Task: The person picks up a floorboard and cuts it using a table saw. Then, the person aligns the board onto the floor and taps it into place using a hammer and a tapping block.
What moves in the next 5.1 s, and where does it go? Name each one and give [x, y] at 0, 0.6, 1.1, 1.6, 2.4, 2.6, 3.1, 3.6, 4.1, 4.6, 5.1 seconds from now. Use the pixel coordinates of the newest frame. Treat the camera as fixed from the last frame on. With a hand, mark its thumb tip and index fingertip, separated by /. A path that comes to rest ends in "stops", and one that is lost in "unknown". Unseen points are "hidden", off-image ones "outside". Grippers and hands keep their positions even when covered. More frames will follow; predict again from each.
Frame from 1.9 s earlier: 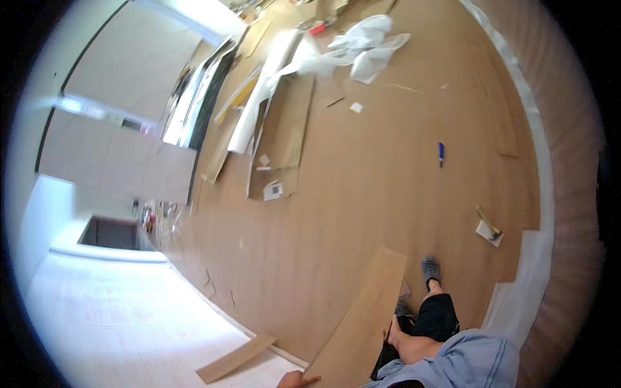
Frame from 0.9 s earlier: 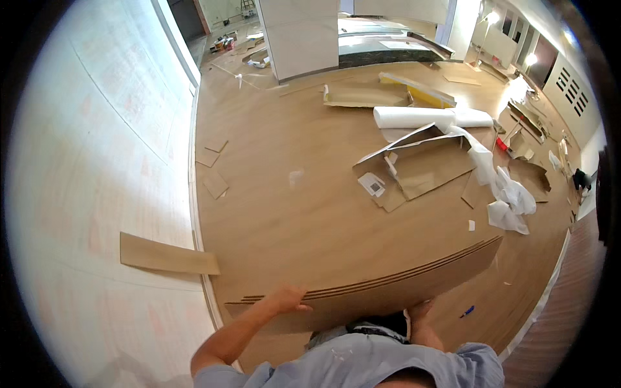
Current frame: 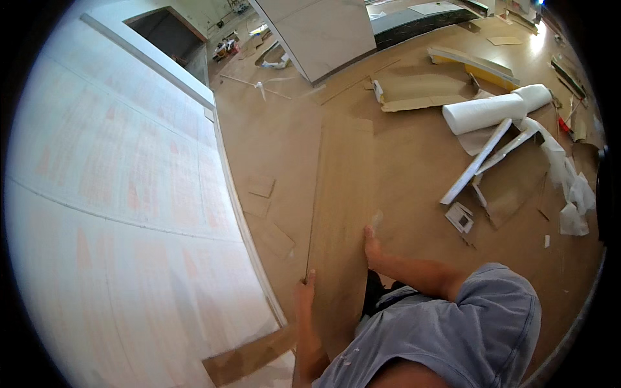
light wood floorboard: [340, 238] [250, 154] [234, 164] [220, 110] [229, 72] [226, 70] [221, 58] [229, 49] [240, 40] [256, 27] [258, 14]
left hand: [312, 274]/[306, 281] [240, 192]/[253, 205] [237, 178]/[247, 185] [225, 111]/[231, 120] [225, 75]/[227, 83] [224, 71]/[226, 79] [224, 56]/[224, 63] [221, 53]/[221, 59] [229, 43]/[228, 49] [242, 30]/[240, 34] [252, 15]/[250, 19]
right hand: [371, 228]/[373, 242] [255, 164]/[268, 176] [227, 63]/[232, 66] outside outside [227, 3]/[226, 3] [257, 71]/[259, 73] [259, 21]/[261, 22] [260, 19]/[261, 20] [270, 11]/[272, 12] [283, 1]/[286, 3]

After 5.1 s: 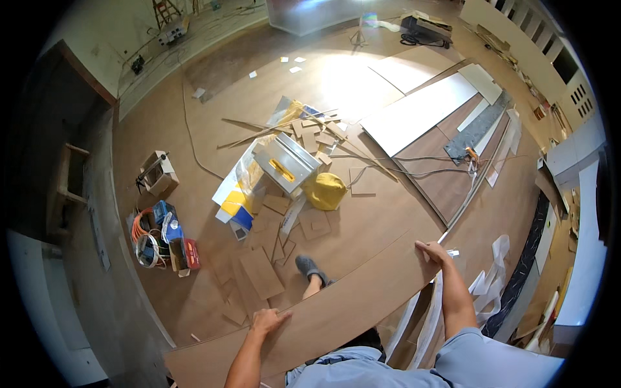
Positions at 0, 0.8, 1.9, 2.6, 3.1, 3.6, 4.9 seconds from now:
light wood floorboard: [325, 315] [310, 225] [303, 231] [254, 184] [234, 185] [233, 183] [239, 180]
left hand: [292, 314]/[278, 316] [295, 218]/[285, 227] [282, 258]/[285, 258] [231, 215]/[224, 214] [216, 213]/[212, 213] stops
right hand: [417, 244]/[422, 253] [384, 181]/[386, 188] [365, 184]/[370, 190] [293, 144]/[294, 149] [271, 139]/[274, 136] [268, 136]/[271, 136] [267, 144]/[264, 139]

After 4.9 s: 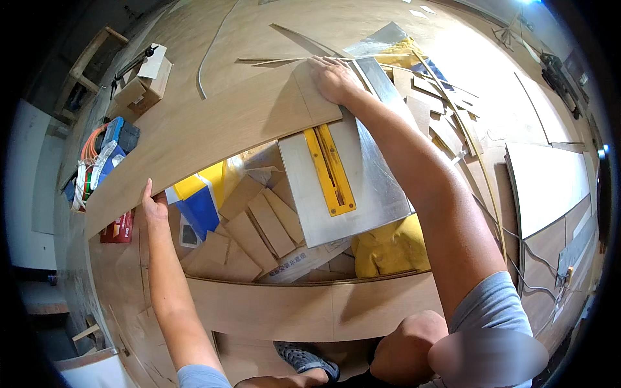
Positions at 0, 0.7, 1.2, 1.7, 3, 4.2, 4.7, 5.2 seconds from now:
light wood floorboard: [209, 131] [207, 137] [207, 154] [210, 167] [225, 217] [187, 357] [218, 364] [214, 368]
left hand: [148, 179]/[149, 175] [149, 185]/[148, 180] [149, 192]/[149, 187] [151, 203]/[150, 197] [152, 235]/[155, 229] [162, 368]/[160, 364] [186, 377]/[191, 372] [183, 362]/[188, 364]
right hand: [315, 70]/[312, 58] [318, 75]/[315, 62] [325, 85]/[319, 69] [329, 94]/[325, 77] [347, 135]/[340, 110] [469, 160]/[462, 161] [483, 244]/[482, 249] [453, 300]/[456, 310]

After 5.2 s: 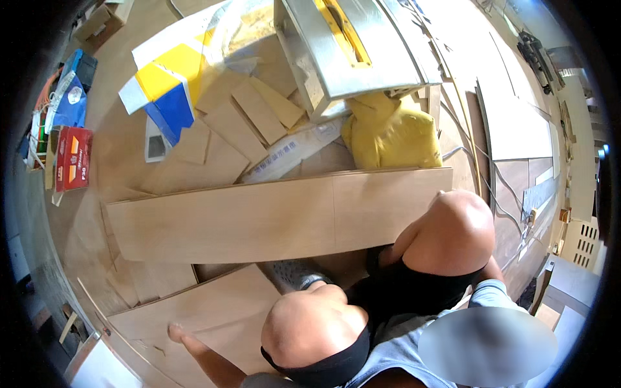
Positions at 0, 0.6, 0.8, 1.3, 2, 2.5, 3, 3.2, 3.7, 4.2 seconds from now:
light wood floorboard: [199, 315] [190, 357] stops
light wood floorboard: [286, 218] [329, 169] [315, 72] outside [259, 5] [262, 7] [265, 20] [268, 28] [264, 45] [263, 62]
left hand: [165, 318]/[170, 319] [209, 241]/[211, 231] [169, 186]/[168, 170] [186, 26]/[180, 23] [192, 33]/[187, 31] [193, 42]/[188, 39] [193, 61]/[188, 58] [197, 70]/[188, 67] [203, 93]/[191, 89] [206, 110]/[196, 105]
right hand: [442, 197]/[445, 209] [487, 128]/[483, 140] [514, 63]/[487, 55] outside [407, 1]/[404, 3] [412, 9]/[406, 11] [419, 25]/[412, 26] [425, 31]/[418, 34] [433, 47]/[424, 50] [439, 61]/[431, 66]

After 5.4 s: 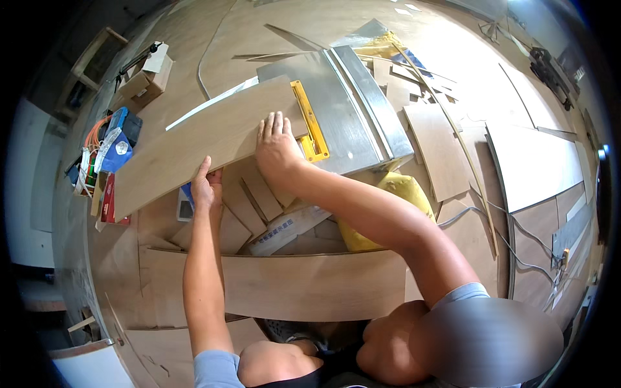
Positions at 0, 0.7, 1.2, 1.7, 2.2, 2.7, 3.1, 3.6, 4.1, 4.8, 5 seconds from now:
light wood floorboard: [213, 141] [217, 153] [218, 165] [216, 163] [217, 169] [214, 164] [214, 166] [192, 214] [179, 337] [183, 297] [183, 297]
light wood floorboard: [279, 286] [279, 286] [279, 286] [279, 286] [279, 286] [279, 286] [279, 286] [279, 286] [279, 286] [282, 283] [284, 273]
left hand: [203, 157]/[208, 152] [205, 174]/[206, 169] [210, 190]/[206, 183] [209, 185]/[206, 180] [210, 191]/[207, 186] [212, 186]/[207, 180] [210, 188]/[203, 182] [193, 231]/[196, 226] [187, 354]/[191, 349] [184, 320]/[196, 325] [168, 297]/[181, 294]
right hand: [264, 149]/[262, 121] [274, 159]/[272, 132] [278, 173]/[277, 147] [277, 168]/[276, 142] [280, 175]/[279, 149] [279, 168]/[277, 142] [280, 171]/[277, 145] [302, 227]/[289, 217] [456, 234]/[454, 232] [417, 281]/[412, 285] [408, 265]/[405, 270]

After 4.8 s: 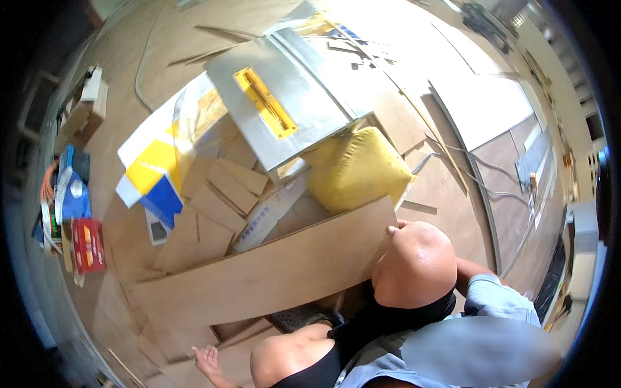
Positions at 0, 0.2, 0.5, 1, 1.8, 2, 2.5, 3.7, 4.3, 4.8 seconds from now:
light wood floorboard: [277, 275] [271, 265] [268, 218] [237, 67] [261, 63] [259, 63] [261, 69] [277, 83] [286, 95] [283, 111]
left hand: [196, 347]/[209, 348] [171, 329]/[182, 322] [147, 325]/[146, 311] [91, 196]/[86, 182] [200, 97]/[197, 99] [205, 96]/[202, 99] [209, 101]/[203, 105] [221, 126]/[214, 127] [229, 145]/[222, 144] [237, 160]/[227, 158]
right hand: [406, 231]/[401, 236] [394, 217]/[392, 223] [442, 137]/[436, 150] [433, 44]/[404, 32] [328, 37]/[323, 40] [322, 40]/[319, 42] [329, 44]/[327, 45] [345, 64]/[340, 68] [358, 76]/[349, 80] [367, 87]/[359, 91]

